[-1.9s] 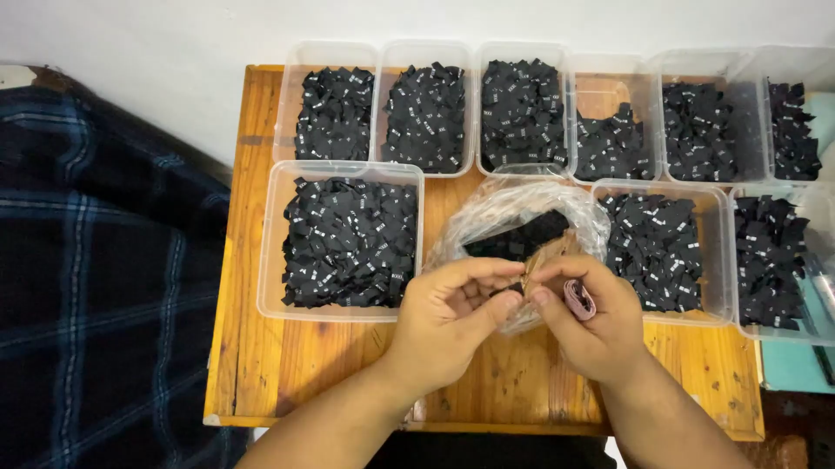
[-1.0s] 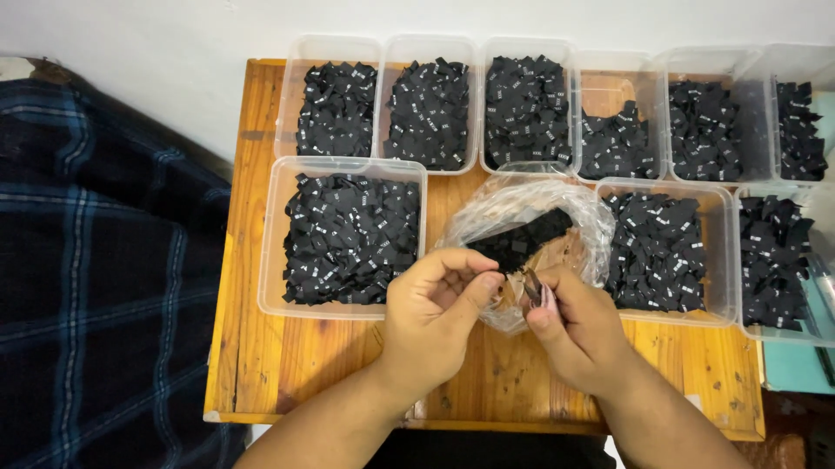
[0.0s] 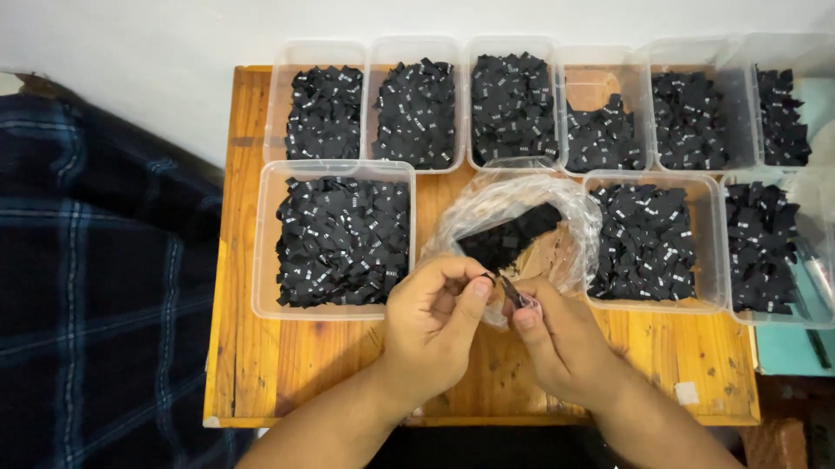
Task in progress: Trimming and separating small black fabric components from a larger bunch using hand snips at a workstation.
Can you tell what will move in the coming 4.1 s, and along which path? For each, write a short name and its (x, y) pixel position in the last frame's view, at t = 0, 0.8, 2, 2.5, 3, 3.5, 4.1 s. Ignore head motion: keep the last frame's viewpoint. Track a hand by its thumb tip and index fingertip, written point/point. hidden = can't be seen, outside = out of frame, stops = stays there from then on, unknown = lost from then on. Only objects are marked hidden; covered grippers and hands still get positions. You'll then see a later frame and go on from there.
small black fabric label: (489, 275) (491, 284) (500, 291) stops
left hand: (484, 281)/(491, 289) (487, 289)/(493, 289) (501, 294)/(505, 297) stops

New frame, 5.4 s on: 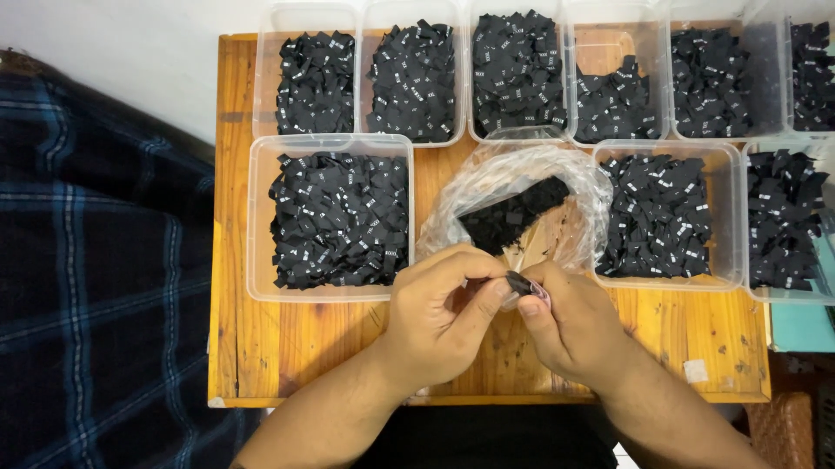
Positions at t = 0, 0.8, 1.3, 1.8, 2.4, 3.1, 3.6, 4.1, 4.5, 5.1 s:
pink-handled thread snips: (532, 288) (530, 287) (532, 288) (530, 286) (549, 281) (530, 287) (531, 287) (531, 286) (536, 284) (559, 285)
small black fabric label: (506, 276) (504, 276) (508, 275) (508, 271) (507, 269) (501, 268) (500, 269) (504, 268) (508, 270) (523, 296)
left hand: (505, 279)/(510, 284) (502, 280)/(507, 288) (506, 280)/(507, 287) (510, 278)/(508, 288) (508, 274)/(512, 269) (496, 270)/(503, 273) (497, 270)/(504, 273) (499, 270)/(505, 276) (502, 272)/(509, 269) (526, 297)/(526, 283)
right hand: (526, 301)/(521, 294) (526, 301)/(522, 295) (527, 301)/(531, 311) (526, 295)/(529, 310) (550, 296)/(533, 300) (526, 299)/(515, 291) (526, 300)/(516, 291) (528, 297)/(518, 293) (534, 295)/(520, 291) (559, 299)/(534, 295)

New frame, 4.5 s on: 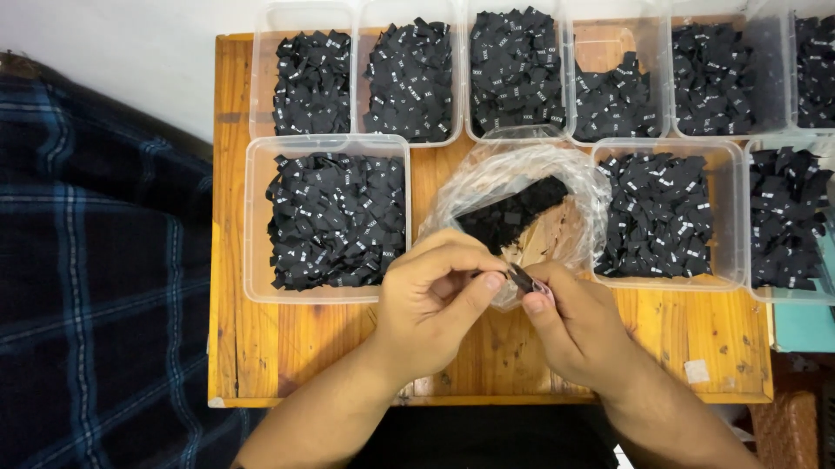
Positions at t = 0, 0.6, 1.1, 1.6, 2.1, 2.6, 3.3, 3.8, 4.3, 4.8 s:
pink-handled thread snips: (534, 285) (557, 287) (567, 310) (588, 306) (579, 302) stops
small black fabric label: (504, 272) (519, 299) (525, 310) (530, 299) (527, 290) (528, 288) (529, 290) stops
left hand: (497, 274)/(505, 272) (522, 300)/(522, 286) (527, 309)/(520, 304) (527, 305)/(522, 297) (523, 290)/(524, 282) (524, 287)/(529, 279) (522, 286)/(527, 287) (529, 291)/(529, 285) stops
right hand: (532, 296)/(518, 292) (556, 301)/(532, 297) (512, 321)/(528, 294) (534, 294)/(539, 287) (521, 289)/(527, 283) (521, 289)/(528, 285) (526, 288)/(531, 284) (527, 289)/(530, 287) (529, 291)/(531, 291) (534, 289)/(537, 291)

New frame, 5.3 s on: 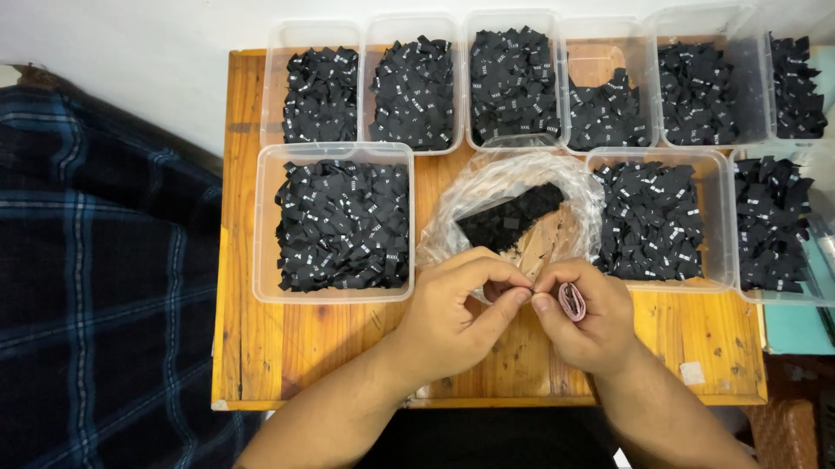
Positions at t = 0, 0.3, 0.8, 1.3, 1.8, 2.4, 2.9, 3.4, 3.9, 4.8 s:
pink-handled thread snips: (571, 301) (571, 300) (569, 300) (566, 297) (561, 274) (531, 286) stops
small black fabric label: (532, 290) (532, 289) (526, 286) (513, 274) (501, 256) (495, 259) (501, 265) stops
left hand: (528, 289)/(529, 286) (527, 286)/(534, 281) (524, 280)/(531, 277) (506, 270)/(513, 268) (494, 259)/(500, 244) (489, 261)/(491, 246) (495, 272)/(497, 255) (502, 271)/(500, 263) (508, 271)/(505, 266) (499, 269)/(498, 263)
right hand: (534, 291)/(537, 293) (532, 290)/(535, 292) (521, 289)/(526, 287) (533, 313)/(532, 277) (550, 283)/(545, 247) (506, 300)/(520, 270) (519, 294)/(527, 267) (514, 294)/(522, 268) (516, 295)/(517, 276) (520, 295)/(516, 277)

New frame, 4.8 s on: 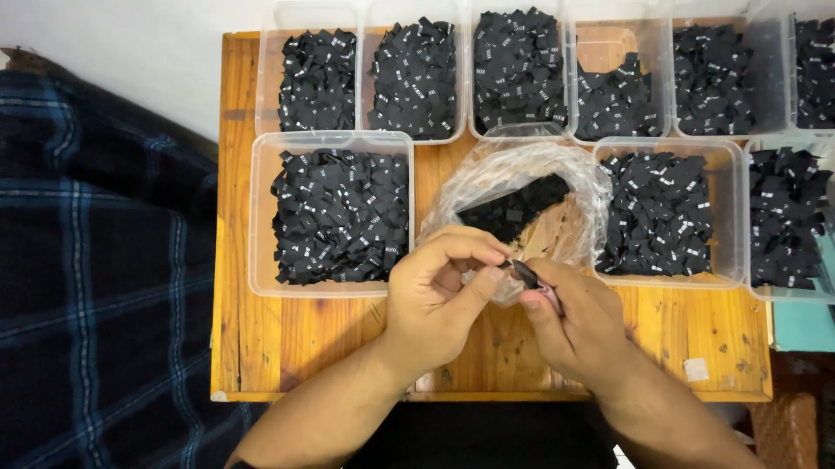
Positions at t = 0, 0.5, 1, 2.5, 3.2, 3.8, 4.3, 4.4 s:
small black fabric label: (505, 264) (494, 252) (495, 249) (501, 253) (502, 254) (493, 249) stops
left hand: (501, 265)/(500, 259) (491, 255)/(492, 246) (485, 249)/(489, 239) (496, 257)/(500, 252) (498, 257)/(499, 250) (478, 245)/(490, 253) (482, 251)/(491, 254) (484, 252)/(494, 253)
right hand: (522, 290)/(519, 272) (514, 282)/(504, 268) stops

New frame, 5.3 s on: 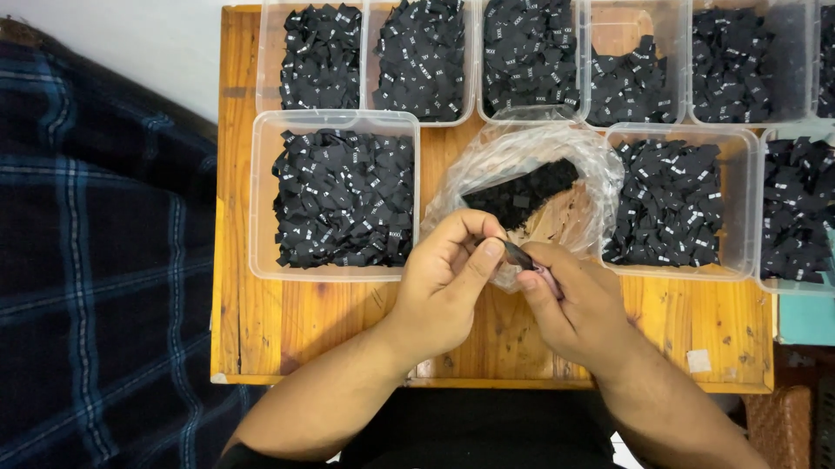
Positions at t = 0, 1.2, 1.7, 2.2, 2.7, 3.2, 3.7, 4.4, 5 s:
pink-handled thread snips: (535, 266) (537, 267) (537, 269) (537, 269) (542, 266) (537, 271) (536, 271) (559, 257) (564, 251)
left hand: (494, 237)/(503, 238) (510, 248)/(510, 240) (510, 252)/(512, 244) (508, 249)/(510, 244) (506, 247)/(508, 239) (511, 252)/(513, 242) (511, 253)/(513, 246) (497, 250)/(505, 238) (495, 250)/(496, 237)
right hand: (524, 263)/(513, 257) (525, 264)/(512, 254) (529, 267)/(515, 259) (529, 273)/(515, 269) (535, 264)/(516, 260) (529, 273)/(519, 265) (526, 270)/(515, 266) (559, 271)/(546, 239) (566, 264)/(562, 208)

